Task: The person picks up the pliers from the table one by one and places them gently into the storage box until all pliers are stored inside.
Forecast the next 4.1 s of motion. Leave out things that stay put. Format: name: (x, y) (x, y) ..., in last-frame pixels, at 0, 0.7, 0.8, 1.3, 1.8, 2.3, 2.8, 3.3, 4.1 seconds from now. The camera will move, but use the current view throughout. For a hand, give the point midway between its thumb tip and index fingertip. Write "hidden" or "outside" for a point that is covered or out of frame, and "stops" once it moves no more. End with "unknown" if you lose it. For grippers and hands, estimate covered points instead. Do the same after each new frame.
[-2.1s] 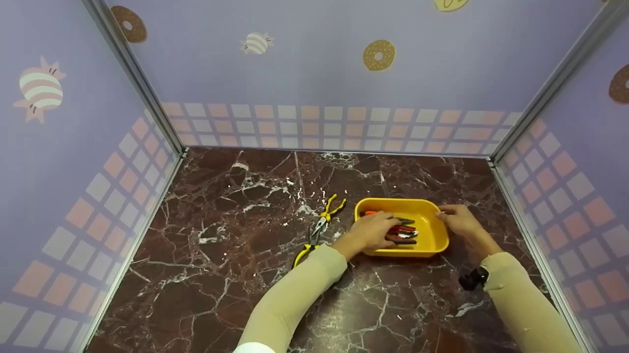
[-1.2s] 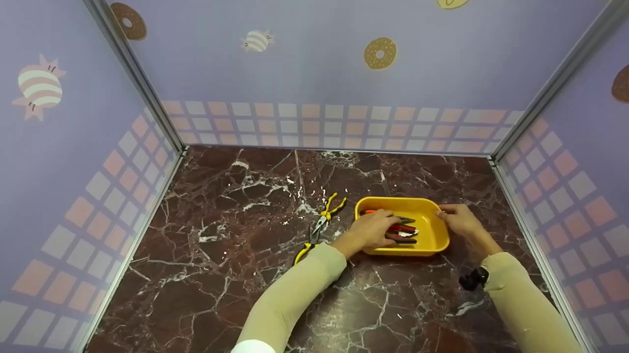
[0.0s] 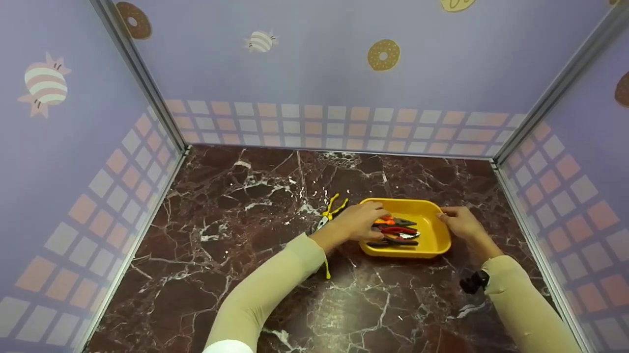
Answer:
yellow and black needle-nose pliers: (326, 267) (326, 267) (326, 267) (326, 267) (326, 267) (326, 267) (326, 267) (316, 254) (320, 253)
left hand: (383, 223) (363, 215) (358, 213) (339, 206) (328, 213) (315, 219) (310, 228) (312, 238) (321, 240)

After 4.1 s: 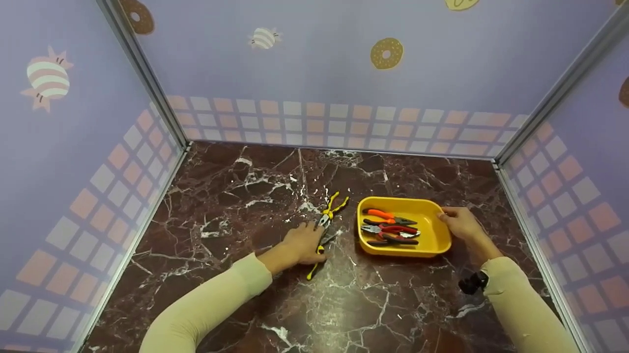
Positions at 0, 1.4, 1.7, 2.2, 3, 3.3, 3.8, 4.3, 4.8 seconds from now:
yellow and black needle-nose pliers: (320, 250) (317, 244) (319, 239) (326, 227) (334, 210) (342, 206) (355, 199) (367, 197) (379, 202)
left hand: (322, 238) (310, 243) (311, 236) (319, 223) (326, 209) (336, 204) (350, 197) (360, 196) (372, 202)

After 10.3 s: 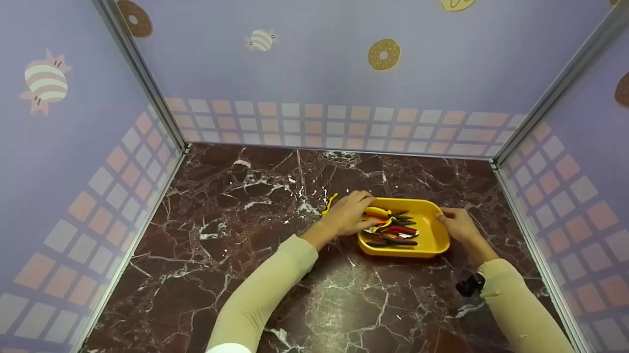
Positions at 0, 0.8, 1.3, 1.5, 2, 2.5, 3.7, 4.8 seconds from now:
left hand: (373, 207) (350, 194) (334, 194) (328, 195) (325, 204) (324, 207) (324, 204) (319, 212)

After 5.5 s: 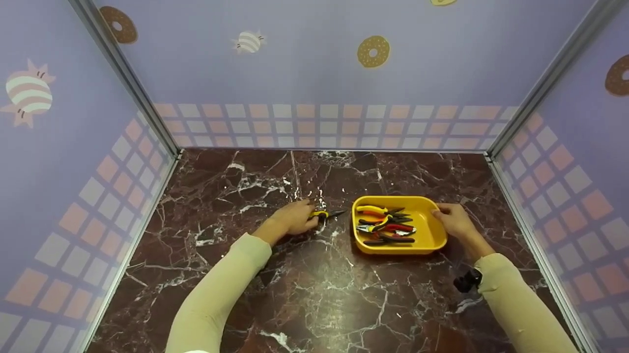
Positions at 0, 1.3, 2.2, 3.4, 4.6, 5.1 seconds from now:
yellow-handled pliers with silver jaws: (320, 214) (319, 211) (316, 206) (326, 200) (360, 201) (376, 205)
left hand: (311, 214) (309, 207) (307, 203) (319, 198) (351, 198) (367, 202)

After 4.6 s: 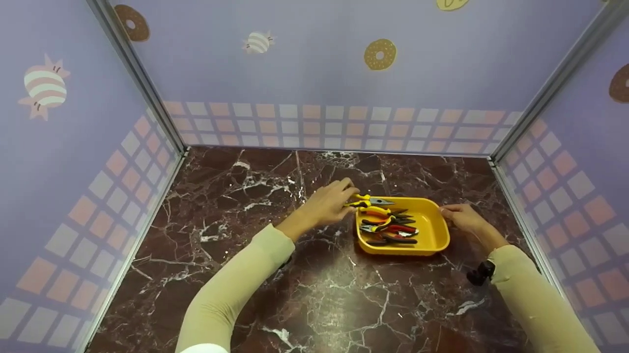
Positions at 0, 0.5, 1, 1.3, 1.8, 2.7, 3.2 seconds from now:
yellow-handled pliers with silver jaws: (364, 201) (380, 205) (387, 211) (392, 215) (396, 218) (397, 228) (396, 229)
left hand: (355, 197) (371, 202) (378, 208) (383, 211) (387, 215) (388, 223) (389, 226)

